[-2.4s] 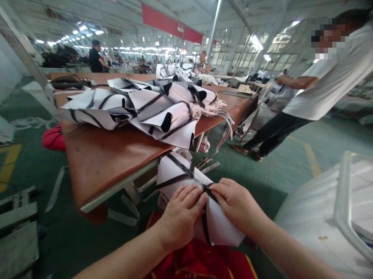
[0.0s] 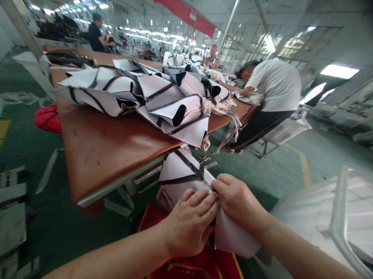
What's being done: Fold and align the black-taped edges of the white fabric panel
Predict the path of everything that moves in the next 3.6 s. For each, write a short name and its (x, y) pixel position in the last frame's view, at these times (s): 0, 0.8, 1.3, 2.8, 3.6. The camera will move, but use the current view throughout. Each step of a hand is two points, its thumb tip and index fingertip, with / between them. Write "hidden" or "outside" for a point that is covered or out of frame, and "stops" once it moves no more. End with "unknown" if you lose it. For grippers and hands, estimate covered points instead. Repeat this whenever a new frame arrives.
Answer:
white fabric panel with black tape: (207, 203) (207, 205) (207, 206) (214, 209) (217, 210)
left hand: (217, 229)/(222, 205) (214, 230)/(222, 207) (198, 198)/(206, 184) (208, 208)/(213, 186) (214, 216)/(216, 188)
right hand: (218, 189)/(215, 197) (207, 174)/(202, 181) (214, 187)/(212, 197) (212, 191)/(209, 167) (217, 193)/(219, 171)

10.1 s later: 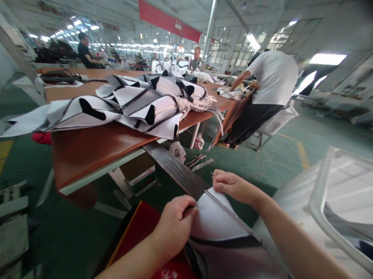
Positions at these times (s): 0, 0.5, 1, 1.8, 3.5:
white fabric panel with black tape: (236, 248) (190, 199) (180, 192) stops
left hand: (195, 210)/(198, 215) (156, 172)/(157, 173) (155, 176)/(164, 161) (153, 172)/(165, 158) (154, 163)/(163, 158)
right hand: (211, 186)/(220, 194) (173, 158)/(174, 160) (158, 157)/(170, 160) (163, 160)/(169, 160) unknown

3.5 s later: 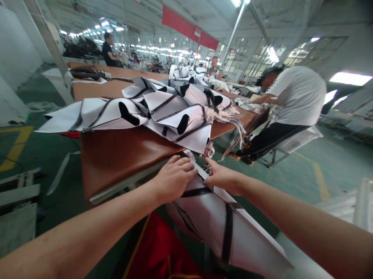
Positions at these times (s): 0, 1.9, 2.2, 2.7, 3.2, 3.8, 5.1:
white fabric panel with black tape: (223, 221) (227, 219) (226, 218) (224, 216) (225, 217) (226, 218) (225, 212)
left hand: (190, 178)/(199, 173) (196, 201)/(216, 194) (200, 200)/(216, 191) (211, 208)/(223, 197) (211, 214)/(230, 208) (209, 212)/(228, 207) (227, 222)/(239, 211)

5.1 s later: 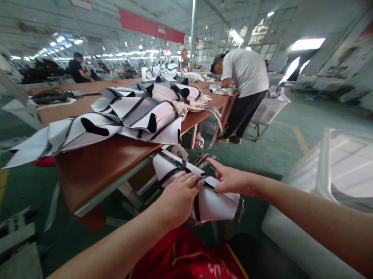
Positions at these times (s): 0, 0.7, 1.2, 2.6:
white fabric panel with black tape: (197, 190) (192, 185) (192, 183) (191, 192)
left hand: (197, 196)/(207, 185) (214, 209)/(223, 198) (213, 218)/(222, 194) (188, 142)/(192, 143)
right hand: (216, 191)/(207, 160) (226, 200)/(212, 171) (230, 202)/(218, 178) (221, 180)/(210, 162)

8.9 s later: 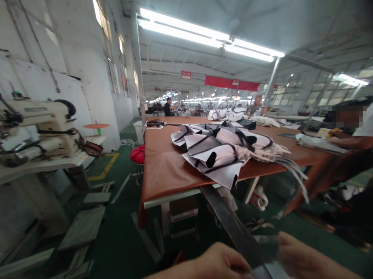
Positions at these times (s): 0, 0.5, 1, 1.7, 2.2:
white fabric panel with black tape: (271, 272) (246, 271) (243, 264) stops
left hand: (250, 274)/(246, 276) (210, 207)/(208, 208) (206, 217)/(221, 212) (205, 217)/(223, 206) (204, 217)/(221, 208)
right hand: (271, 253)/(278, 261) (226, 201)/(225, 204) (221, 208)/(223, 208) stops

